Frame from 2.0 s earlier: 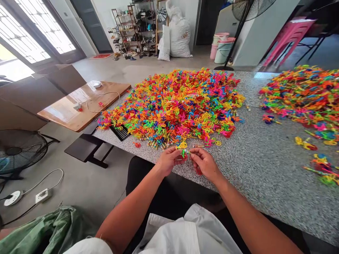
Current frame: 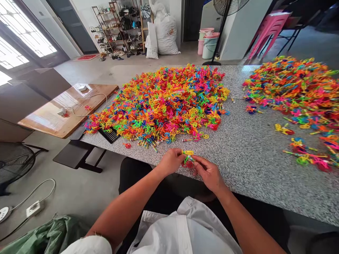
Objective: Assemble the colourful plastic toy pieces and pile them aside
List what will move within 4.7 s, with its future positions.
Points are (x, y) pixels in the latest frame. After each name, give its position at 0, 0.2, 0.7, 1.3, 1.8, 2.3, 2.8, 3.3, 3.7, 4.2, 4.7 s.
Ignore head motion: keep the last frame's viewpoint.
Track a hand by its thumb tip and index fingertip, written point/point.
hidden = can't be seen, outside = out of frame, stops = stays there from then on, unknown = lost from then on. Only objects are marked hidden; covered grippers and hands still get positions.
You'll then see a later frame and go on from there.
yellow and green plastic toy: (188, 155) (189, 156) (189, 152) (194, 154) (194, 156) (192, 156) (192, 160) (194, 154) (195, 158) hidden hidden
left hand: (186, 156)/(182, 162) (186, 157)/(183, 163) (191, 152)/(186, 158) (196, 154)/(191, 159) (193, 156)/(189, 160) (190, 156)/(187, 160) (190, 160)/(188, 164) (196, 155)/(194, 163) (200, 160)/(196, 167) (167, 140)/(166, 133) (155, 142)/(152, 144)
right hand: (195, 163)/(190, 157) (196, 163)/(192, 158) (204, 163)/(199, 156) (201, 160)/(197, 156) (199, 161)/(196, 158) (197, 160)/(194, 158) (197, 166)/(193, 163) (199, 159)/(196, 155) (201, 165)/(196, 161) unknown

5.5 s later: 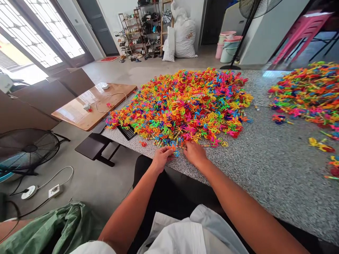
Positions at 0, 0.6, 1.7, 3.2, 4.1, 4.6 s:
blue and orange plastic toy: (174, 152) (195, 155) (331, 162) hidden hidden hidden
pink and green plastic toy: hidden hidden hidden (189, 146) (197, 152) (190, 145)
left hand: (176, 149)/(174, 151) (195, 155)/(195, 156) (210, 147)/(209, 142) (191, 148)/(187, 148) (199, 151)/(195, 151) (195, 147)/(191, 148)
right hand: (187, 150)/(187, 147) (201, 155)/(200, 155) (310, 165)/(304, 168) (209, 142)/(208, 141) (203, 157)/(203, 155) (211, 150)/(212, 151)

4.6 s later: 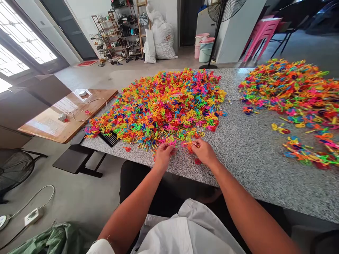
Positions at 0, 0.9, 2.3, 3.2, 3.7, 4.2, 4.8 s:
pink and green plastic toy: (172, 144) (181, 148) (187, 155) (194, 159) hidden hidden hidden
orange and yellow plastic loop cluster: hidden hidden hidden (203, 147) (196, 142) (195, 140) (196, 144)
left hand: (176, 145)/(173, 147) (182, 150)/(180, 152) (189, 156)/(185, 159) (193, 161)/(192, 160) (209, 150)/(202, 148) (192, 148)/(192, 147) (192, 146)/(192, 147)
right hand: (192, 145)/(193, 147) (192, 150)/(192, 150) (193, 154)/(194, 156) (197, 159)/(198, 162) (252, 140)/(249, 143) (203, 144)/(206, 141) (203, 148)/(207, 145)

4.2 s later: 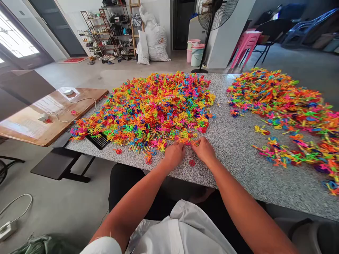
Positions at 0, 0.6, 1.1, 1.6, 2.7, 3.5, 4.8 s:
pink plastic toy with striped tube: hidden hidden hidden (160, 151) (171, 151) (176, 149) (182, 155)
left hand: (183, 149)/(184, 148) (184, 147)/(183, 148) (180, 145)/(177, 142) (162, 152)/(160, 148) (169, 147)/(169, 148) (174, 146)/(174, 148) (181, 153)/(182, 155)
right hand: (194, 145)/(197, 142) (194, 149)/(198, 146) (189, 150)/(192, 144) (171, 140)/(170, 140) (175, 153)/(175, 152) (182, 154)/(180, 151) (186, 157)/(185, 155)

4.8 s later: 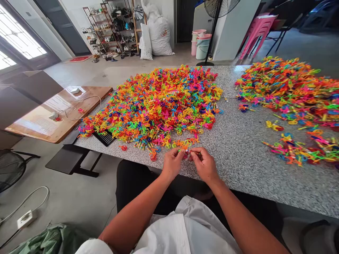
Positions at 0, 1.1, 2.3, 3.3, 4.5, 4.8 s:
orange and yellow plastic toy: hidden (183, 151) (185, 147) (188, 150) (256, 136) (256, 136)
left hand: (186, 150)/(188, 152) (182, 153)/(181, 150) (186, 148)/(183, 151) (186, 151)/(187, 155) (180, 141)/(179, 142) (183, 142)/(183, 142)
right hand: (192, 154)/(190, 152) (182, 130)/(182, 130) (192, 152)/(193, 152) (195, 153)/(195, 153) (194, 134)/(196, 133) (192, 146)/(193, 145)

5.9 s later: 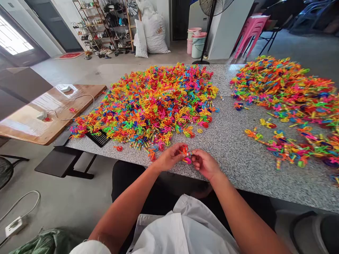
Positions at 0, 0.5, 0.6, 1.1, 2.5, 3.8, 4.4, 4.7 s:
red and pink plastic toy: (186, 155) (187, 157) (188, 157) (237, 138) (253, 134) stops
yellow plastic toy: hidden hidden hidden hidden (187, 145) (190, 148) (193, 150) (244, 142)
left hand: (187, 155)/(188, 146) (184, 156)/(189, 146) (184, 157)/(189, 146) (168, 141)/(168, 136) (184, 148)/(187, 143) (192, 148)/(189, 151) (189, 149)/(188, 151) (174, 145)/(174, 144)
right hand: (193, 152)/(194, 155) (192, 153)/(193, 156) (192, 154)/(192, 157) (237, 143)/(233, 146) (200, 146)/(202, 146) (200, 153)/(198, 151) (203, 154)/(203, 152) (224, 142)/(221, 142)

